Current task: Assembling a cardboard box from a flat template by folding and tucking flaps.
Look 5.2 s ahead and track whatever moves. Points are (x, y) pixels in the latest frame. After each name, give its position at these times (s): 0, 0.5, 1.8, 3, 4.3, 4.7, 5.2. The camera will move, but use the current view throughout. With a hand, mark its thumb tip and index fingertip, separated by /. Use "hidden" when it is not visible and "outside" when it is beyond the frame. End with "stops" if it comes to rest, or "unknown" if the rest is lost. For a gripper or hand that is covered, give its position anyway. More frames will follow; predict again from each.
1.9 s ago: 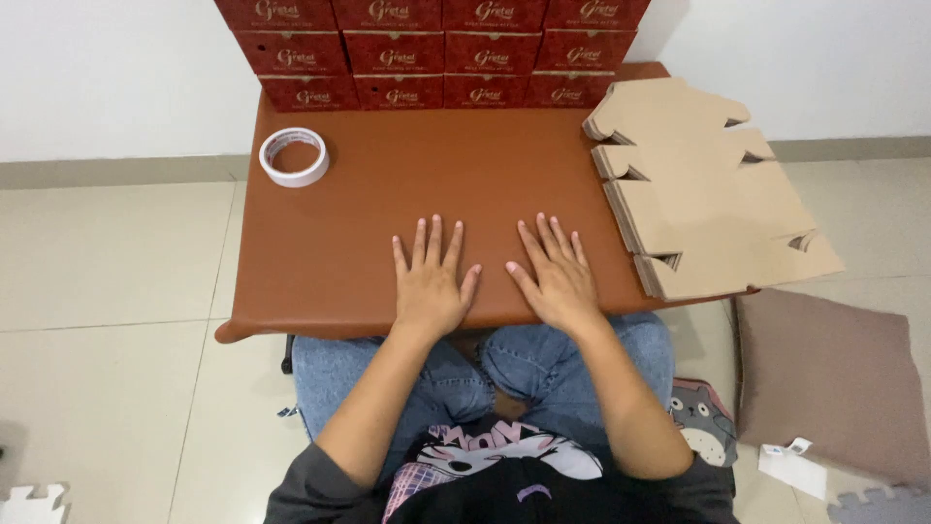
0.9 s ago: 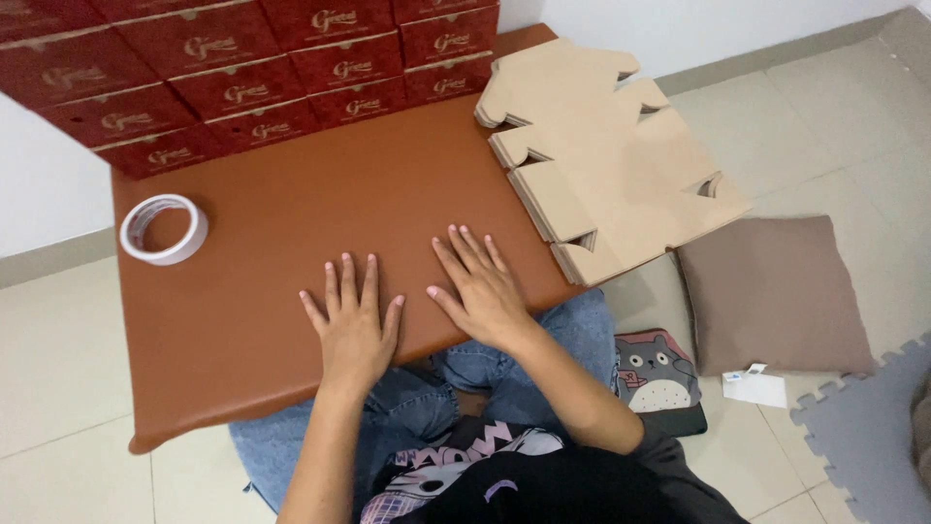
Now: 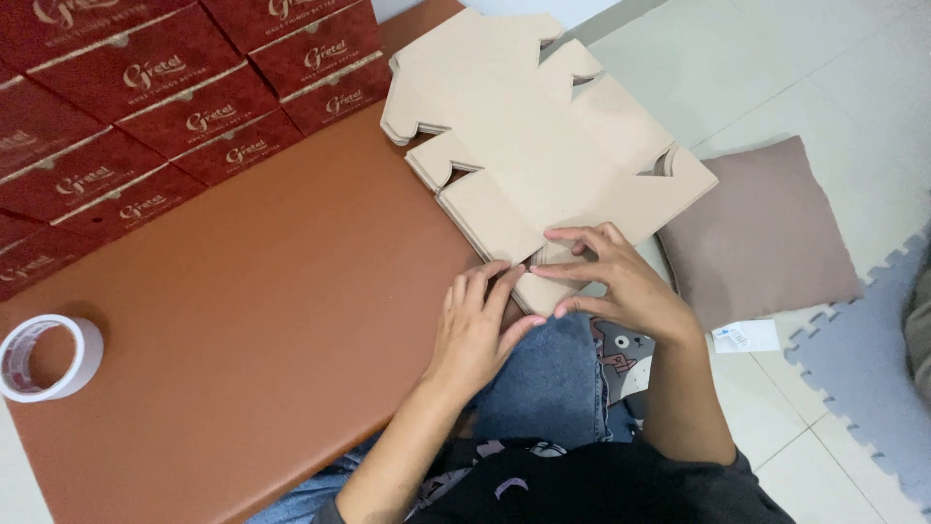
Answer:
red and brown cardboard box template: (541, 151) (544, 150) (313, 344) (324, 302) (312, 300) (338, 349) (330, 313)
left hand: (541, 323)/(524, 271) (543, 324)/(526, 270) (257, 484)/(266, 449) (353, 445)/(322, 397) (324, 461)/(268, 385) (276, 499)/(295, 454) (239, 413)/(230, 413)
right hand: (550, 315)/(535, 273) (556, 324)/(545, 269) (403, 455)/(351, 438) (348, 389)/(318, 363) (382, 400)/(359, 333) (468, 378)/(412, 379) (401, 310)/(396, 281)

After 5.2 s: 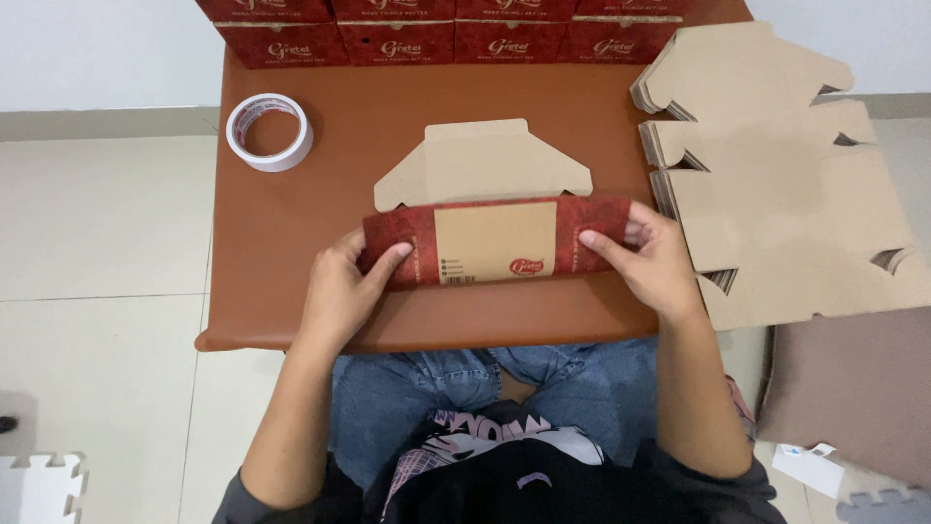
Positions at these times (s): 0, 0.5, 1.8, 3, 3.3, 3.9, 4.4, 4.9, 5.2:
red and brown cardboard box template: (492, 218) (482, 213) (481, 179) (496, 229) (494, 230) (493, 213) stops
left hand: (412, 254)/(398, 252) (455, 250)/(452, 204) (472, 228)/(469, 177) (403, 276)/(434, 252) (426, 277)/(437, 264) (428, 216)/(425, 155) (484, 204)/(481, 158) (440, 195)/(418, 152) (443, 180)/(448, 125)
right hand: (575, 241)/(583, 214) (529, 243)/(532, 198) (499, 237)/(486, 191) (608, 259)/(584, 242) (582, 263)/(570, 244) (548, 193)/(567, 147) (481, 198)/(489, 157) (547, 196)/(555, 150) (549, 199)/(533, 129)

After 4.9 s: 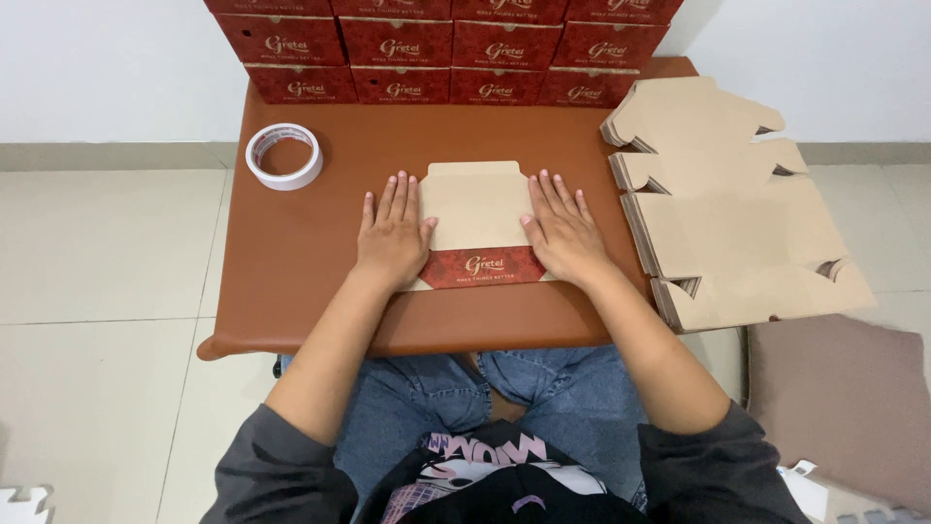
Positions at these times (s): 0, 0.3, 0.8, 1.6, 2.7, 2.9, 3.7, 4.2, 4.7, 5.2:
left hand: (432, 220)/(412, 182) (435, 206)/(440, 158) (442, 211)/(449, 179) (464, 225)/(454, 180) (466, 224)/(460, 178) (467, 225)/(459, 177) (463, 254)/(454, 208) (472, 274)/(444, 190) (455, 242)/(435, 177) (445, 212)/(451, 155)
right hand: (527, 220)/(534, 182) (530, 223)/(514, 163) (530, 225)/(506, 180) (512, 219)/(526, 182) (490, 214)/(501, 179) (484, 231)/(498, 189) (490, 275)/(502, 222) (490, 232)/(502, 191) (506, 249)/(508, 197) (524, 196)/(518, 171)

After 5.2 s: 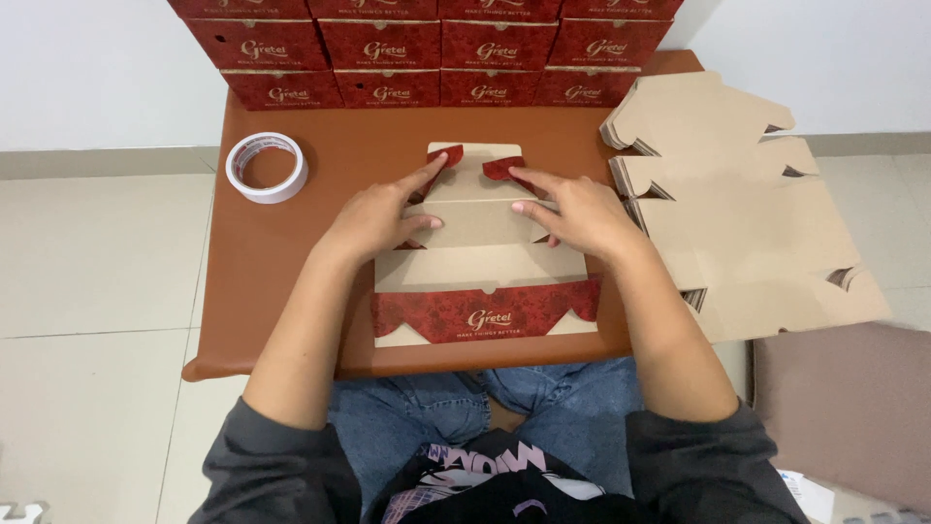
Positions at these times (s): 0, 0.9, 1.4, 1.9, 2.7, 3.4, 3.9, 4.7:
red and brown cardboard box template: (482, 250) (471, 254) (468, 257) (467, 264) (474, 265) (474, 257) (479, 267) (464, 266)
left hand: (437, 223)/(443, 162) (480, 264)/(478, 225) (479, 264)/(471, 219) (415, 271)/(340, 237) (479, 279)/(453, 218) (432, 348)/(440, 344) (471, 384)/(450, 339) (482, 355)/(487, 295)
right hand: (520, 206)/(514, 178) (508, 277)/(509, 241) (498, 276)/(510, 256) (476, 304)/(496, 249) (480, 300)/(498, 245) (550, 347)/(541, 338) (547, 382)/(554, 329) (499, 359)/(509, 302)

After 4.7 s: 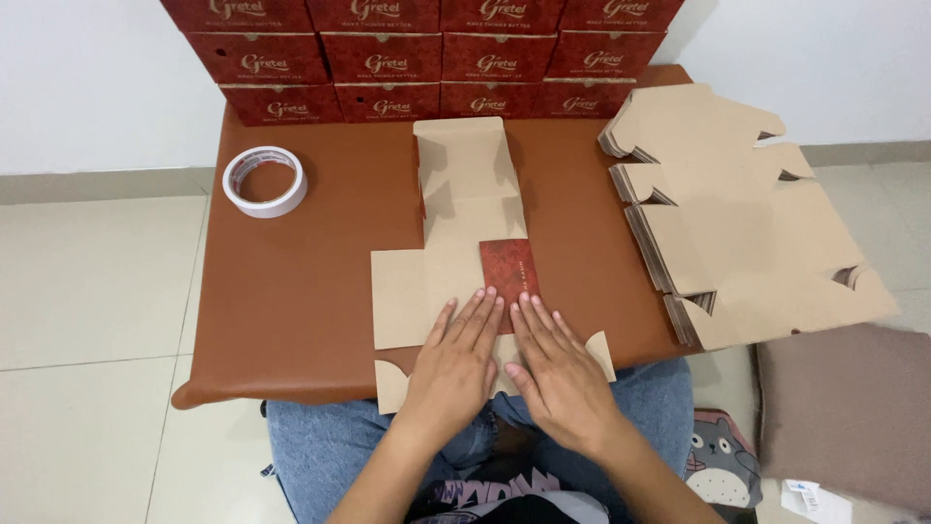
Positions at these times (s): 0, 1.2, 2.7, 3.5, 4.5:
red and brown cardboard box template: (474, 269) (488, 264) (491, 258) (483, 257) (476, 258)
left hand: (493, 359)/(497, 298) (488, 358)/(454, 296) (473, 365)/(460, 326) (503, 382)/(489, 328) (433, 416)/(399, 378)
right hand: (511, 363)/(519, 306) (493, 369)/(512, 304) (595, 351)/(623, 310) (517, 402)/(523, 352) (503, 402)/(509, 352)

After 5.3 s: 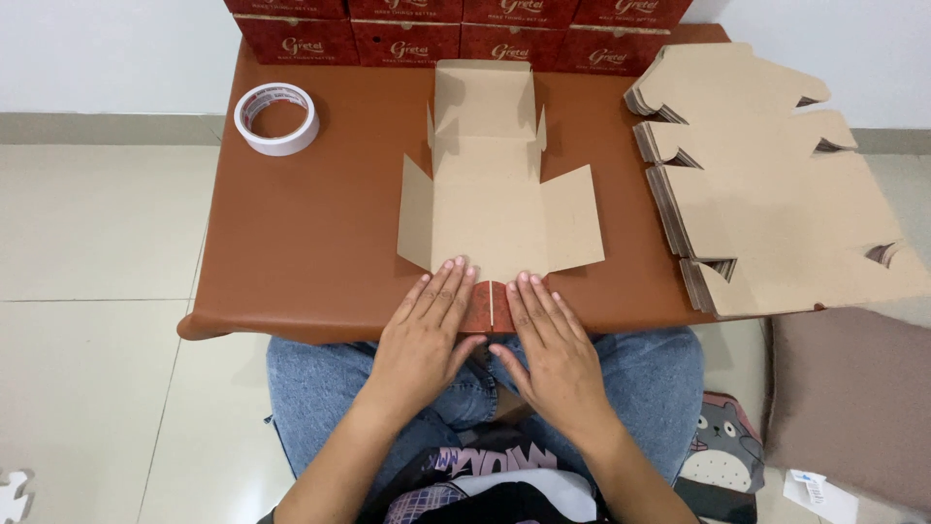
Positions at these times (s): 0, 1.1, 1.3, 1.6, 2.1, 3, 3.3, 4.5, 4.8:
red and brown cardboard box template: (489, 204) (481, 213) (482, 208) (483, 210) (483, 212) (478, 218) (481, 214) (480, 242) (484, 244)
left hand: (487, 337)/(470, 268) (418, 154)/(432, 152) (431, 161)/(433, 160) (432, 169)/(412, 131) (433, 168)/(430, 156) (436, 165)/(415, 114) (428, 154)/(427, 114) (403, 169)/(435, 165) (402, 177)/(435, 168)
right hand: (493, 349)/(512, 285) (557, 169)/(552, 139) (538, 167)/(526, 154) (522, 153)/(524, 155) (538, 133)/(533, 119) (530, 142)/(533, 127) (530, 141)/(534, 127) (534, 121)/(526, 149) (474, 198)/(512, 157)

